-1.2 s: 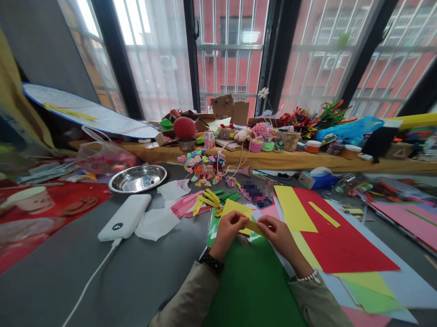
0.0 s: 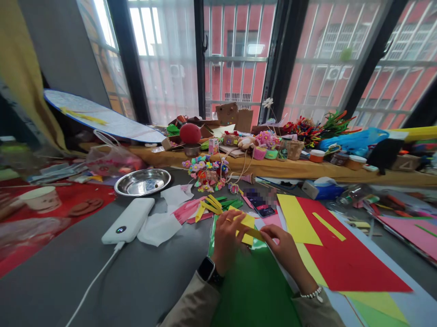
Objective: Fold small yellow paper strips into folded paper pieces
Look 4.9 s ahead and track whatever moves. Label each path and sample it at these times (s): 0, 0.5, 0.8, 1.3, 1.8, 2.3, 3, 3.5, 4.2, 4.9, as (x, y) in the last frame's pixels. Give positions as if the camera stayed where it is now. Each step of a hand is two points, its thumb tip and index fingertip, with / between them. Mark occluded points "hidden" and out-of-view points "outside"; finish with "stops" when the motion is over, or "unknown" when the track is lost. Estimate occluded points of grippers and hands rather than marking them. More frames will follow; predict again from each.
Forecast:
small yellow paper piece: (252, 233) (253, 233) (255, 231) (256, 230) (255, 224) (265, 209) (256, 232) (255, 242) (258, 232) (246, 220)
left hand: (246, 226)/(247, 215) (251, 232)/(253, 234) (252, 231)/(256, 230) (251, 231)/(255, 233) (240, 221)/(243, 221) (231, 215)/(232, 213) (255, 235)/(255, 239) (255, 234)/(255, 238) (255, 234)/(254, 237) (245, 221)/(242, 228)
right hand: (263, 232)/(260, 235) (264, 232)/(259, 233) (265, 232)/(260, 231) (264, 232)/(261, 234) (273, 226)/(271, 229) (278, 222)/(277, 223) (262, 230)/(259, 232) (259, 242)/(258, 242) (257, 236)/(256, 238) (270, 224)/(263, 228)

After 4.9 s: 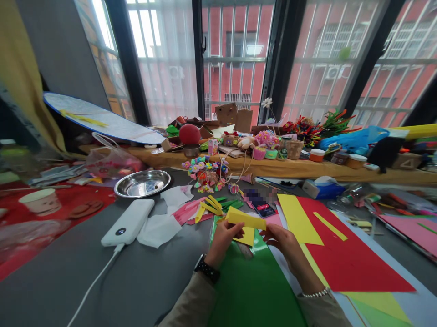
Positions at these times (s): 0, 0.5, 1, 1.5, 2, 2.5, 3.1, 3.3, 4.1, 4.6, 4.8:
small yellow paper piece: (247, 221) (249, 228) (246, 225) (248, 224) (253, 222) (252, 221) (251, 232) (255, 233) (258, 252) (253, 248) (253, 247)
left hand: (245, 222)/(242, 228) (254, 231)/(253, 236) (251, 227)/(249, 235) (251, 227)/(248, 234) (236, 215)/(236, 220) (240, 215)/(247, 225) (254, 230)/(257, 223) (252, 229)/(254, 226) (259, 238)/(256, 248) (253, 230)/(244, 242) (252, 228)/(240, 240)
right hand: (270, 224)/(263, 229) (258, 237)/(256, 238) (263, 231)/(263, 234) (260, 233)/(261, 241) (269, 225)/(266, 229) (267, 228)/(264, 228) (255, 240)/(258, 244) (262, 233)/(261, 234) (263, 230)/(262, 229) (262, 234)/(255, 227) (262, 234)/(253, 226)

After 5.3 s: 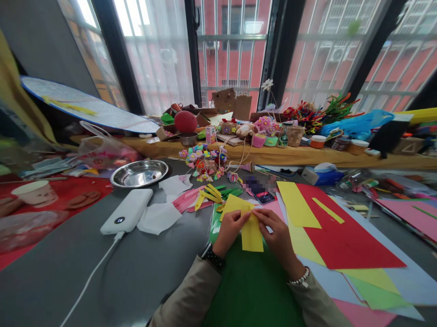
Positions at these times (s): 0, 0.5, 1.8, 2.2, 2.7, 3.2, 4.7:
small yellow paper piece: (251, 231) (251, 236) (250, 239) (248, 238) (248, 238) (245, 231) (251, 211)
left hand: (251, 214)/(240, 224) (256, 219)/(256, 223) (258, 221)/(249, 232) (257, 221)/(249, 232) (255, 220)/(246, 230) (252, 216)/(242, 225) (228, 201)/(223, 197)
right hand: (262, 221)/(252, 212) (261, 215)/(255, 216) (260, 216)/(259, 222) (260, 217)/(262, 229) (258, 219)/(260, 228) (259, 219)/(259, 228) (269, 209)/(269, 214)

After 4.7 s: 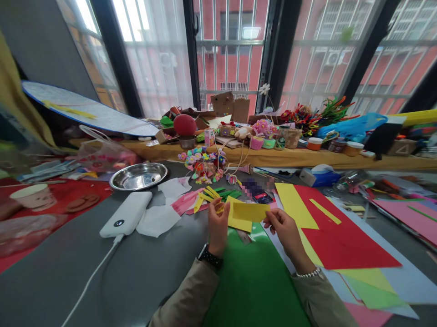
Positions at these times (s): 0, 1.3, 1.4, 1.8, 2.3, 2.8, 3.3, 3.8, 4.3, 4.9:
small yellow paper piece: (250, 213) (249, 205) (250, 206) (252, 205) (253, 205) (253, 204) (255, 206) (248, 209) (246, 209) (242, 207)
left hand: (227, 203)/(222, 199) (246, 212)/(244, 217) (247, 214)/(245, 218) (252, 217)/(250, 219) (254, 219)/(253, 216) (256, 224)/(251, 213) (258, 226)/(253, 216) (256, 223)/(256, 220) (254, 221)/(255, 218) (250, 217)/(251, 217)
right hand: (268, 211)/(267, 216) (255, 225)/(248, 223) (254, 226)/(248, 224) (257, 221)/(255, 222) (259, 218)/(258, 218) (258, 218)/(263, 206) (258, 218)/(257, 224) (258, 219)/(260, 226) (258, 219)/(260, 226) (255, 222)/(255, 227)

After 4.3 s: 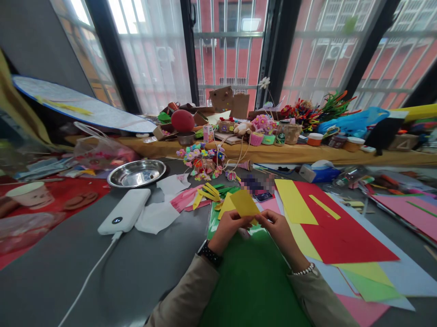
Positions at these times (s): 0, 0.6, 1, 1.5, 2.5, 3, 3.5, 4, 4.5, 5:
small yellow paper piece: (245, 205) (241, 203) (237, 205) (236, 205) (235, 207) (243, 210) (245, 210) (257, 222) (255, 229) (250, 227)
left hand: (253, 218)/(254, 215) (249, 213)/(250, 213) (249, 214)/(248, 213) (249, 213)/(249, 211) (249, 212)/(245, 206) (255, 221)/(255, 217) (256, 219)/(255, 222) (261, 235)/(259, 236) (253, 216)/(250, 224) (247, 210)/(242, 221)
right hand: (257, 215)/(259, 222) (254, 218)/(254, 223) (253, 218)/(253, 224) (254, 217)/(253, 223) (257, 214)/(256, 225) (259, 214)/(261, 224) (258, 214)/(261, 224) (265, 209)/(264, 211) (261, 213)/(260, 210) (260, 219)/(250, 209)

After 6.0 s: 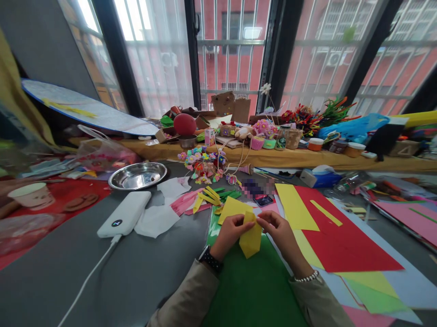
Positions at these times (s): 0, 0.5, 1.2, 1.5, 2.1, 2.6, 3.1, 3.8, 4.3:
small yellow paper piece: (250, 236) (250, 237) (251, 241) (249, 237) (248, 235) (246, 234) (250, 242) (253, 207) (248, 211)
left hand: (255, 224)/(255, 225) (254, 224)/(253, 230) (257, 229)/(255, 235) (255, 224)/(253, 230) (254, 223)/(248, 231) (252, 221)/(246, 228) (257, 230)/(252, 236) (255, 221)/(252, 220) (247, 215)/(248, 218)
right hand: (259, 219)/(258, 218) (258, 221)/(255, 222) (259, 219)/(259, 225) (259, 219)/(259, 227) (257, 220)/(260, 229) (256, 220)/(258, 229) (258, 220)/(260, 227) (264, 213)/(264, 218) (251, 227)/(249, 229)

